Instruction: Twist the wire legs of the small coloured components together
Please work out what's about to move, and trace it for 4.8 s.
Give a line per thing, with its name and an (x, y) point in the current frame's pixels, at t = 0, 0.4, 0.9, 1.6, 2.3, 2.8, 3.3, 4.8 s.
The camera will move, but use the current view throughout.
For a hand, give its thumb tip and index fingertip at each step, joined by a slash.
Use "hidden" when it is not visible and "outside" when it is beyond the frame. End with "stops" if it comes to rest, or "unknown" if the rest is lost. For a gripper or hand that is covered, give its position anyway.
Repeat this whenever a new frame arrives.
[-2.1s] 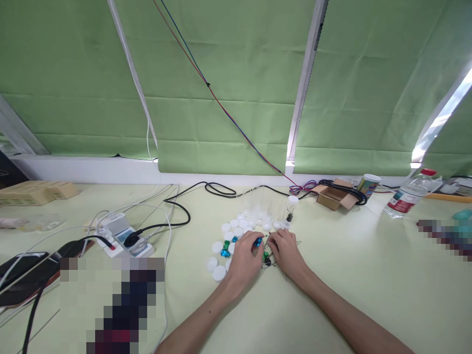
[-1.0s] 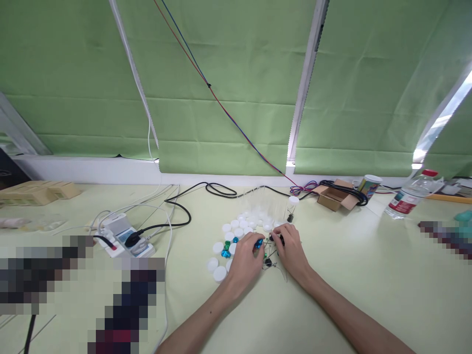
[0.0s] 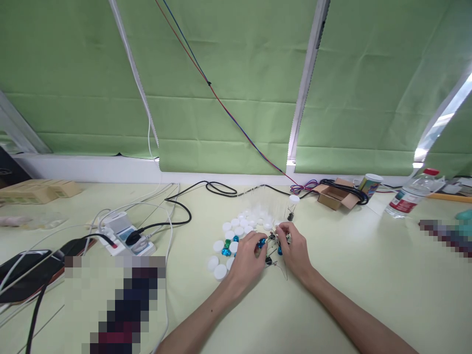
blue component with wire legs: (262, 242) (265, 247) (264, 247) (262, 243) (256, 239) (255, 236) (256, 239) (268, 250)
left hand: (266, 243)/(271, 241) (267, 247)/(274, 245) (266, 247)/(274, 246) (261, 245)/(271, 242) (256, 241)/(264, 237) (255, 239)/(264, 235) (255, 240)/(264, 237) (272, 249)/(280, 251)

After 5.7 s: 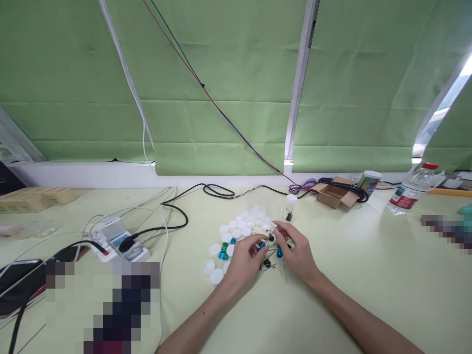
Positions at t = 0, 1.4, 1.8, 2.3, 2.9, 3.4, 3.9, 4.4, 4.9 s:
blue component with wire legs: (261, 245) (250, 242) stops
left hand: (268, 245)/(270, 240) (253, 229)/(255, 236) (252, 228)/(255, 235) (250, 227)/(252, 235) stops
right hand: (278, 233)/(273, 225) (270, 250)/(261, 248) (271, 248)/(262, 249) (273, 251)/(254, 251) (273, 249)/(258, 249) (266, 248)/(257, 253) (265, 248)/(256, 252) (258, 246)/(255, 252) (258, 245)/(256, 252)

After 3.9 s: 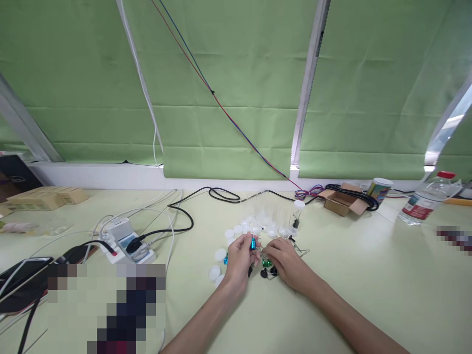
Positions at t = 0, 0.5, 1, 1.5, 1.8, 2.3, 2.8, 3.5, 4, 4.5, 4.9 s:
blue component with wire legs: (253, 244) (255, 246) (254, 246) (255, 244) (257, 244) (261, 243) (264, 245) (267, 247) stops
left hand: (255, 232)/(258, 242) (256, 232)/(259, 243) (257, 233)/(259, 243) (256, 232)/(259, 244) (257, 233)/(262, 241) (271, 244)/(268, 239) (274, 248)/(269, 242) (279, 253)/(272, 246) stops
right hand: (272, 254)/(263, 258) (265, 251)/(262, 258) (265, 251)/(263, 258) (267, 248)/(265, 256) (272, 241)/(271, 248) (277, 237)/(275, 243) (276, 239)/(273, 244) (275, 241)/(271, 246) stops

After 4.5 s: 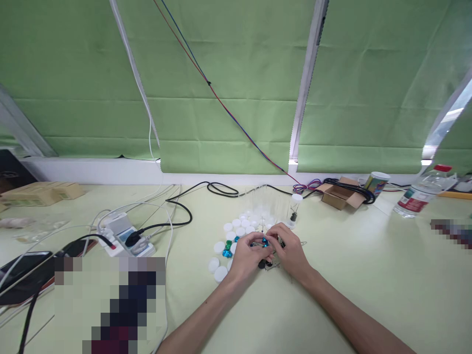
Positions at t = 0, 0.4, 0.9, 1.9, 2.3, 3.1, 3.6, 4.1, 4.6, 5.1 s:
blue component with wire legs: (265, 242) (264, 241) (264, 241) (264, 241) (264, 240) (258, 234) stops
left hand: (277, 247)/(268, 239) (276, 246)/(269, 239) (276, 246)/(270, 239) (268, 236)/(266, 235) (268, 236)/(266, 235) (261, 228)/(260, 228) stops

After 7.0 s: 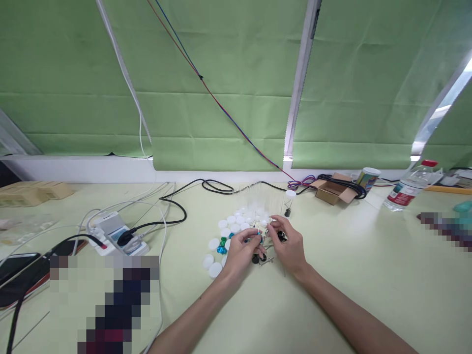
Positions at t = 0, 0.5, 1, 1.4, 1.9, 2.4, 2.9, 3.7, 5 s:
blue component with wire legs: (260, 235) (261, 233) (261, 234) (261, 234) (259, 233) (257, 233) (254, 232) stops
left hand: (266, 235)/(262, 233) (267, 236)/(265, 235) (267, 235)/(265, 234) (266, 236)/(264, 234) (265, 235)/(263, 233) (265, 234)/(261, 231) (261, 232)/(259, 230) (259, 231)/(255, 228) (259, 231)/(258, 223)
right hand: (272, 227)/(270, 219) (269, 229)/(267, 222) (268, 230)/(267, 224) (267, 231)/(267, 223) (268, 231)/(264, 230) stops

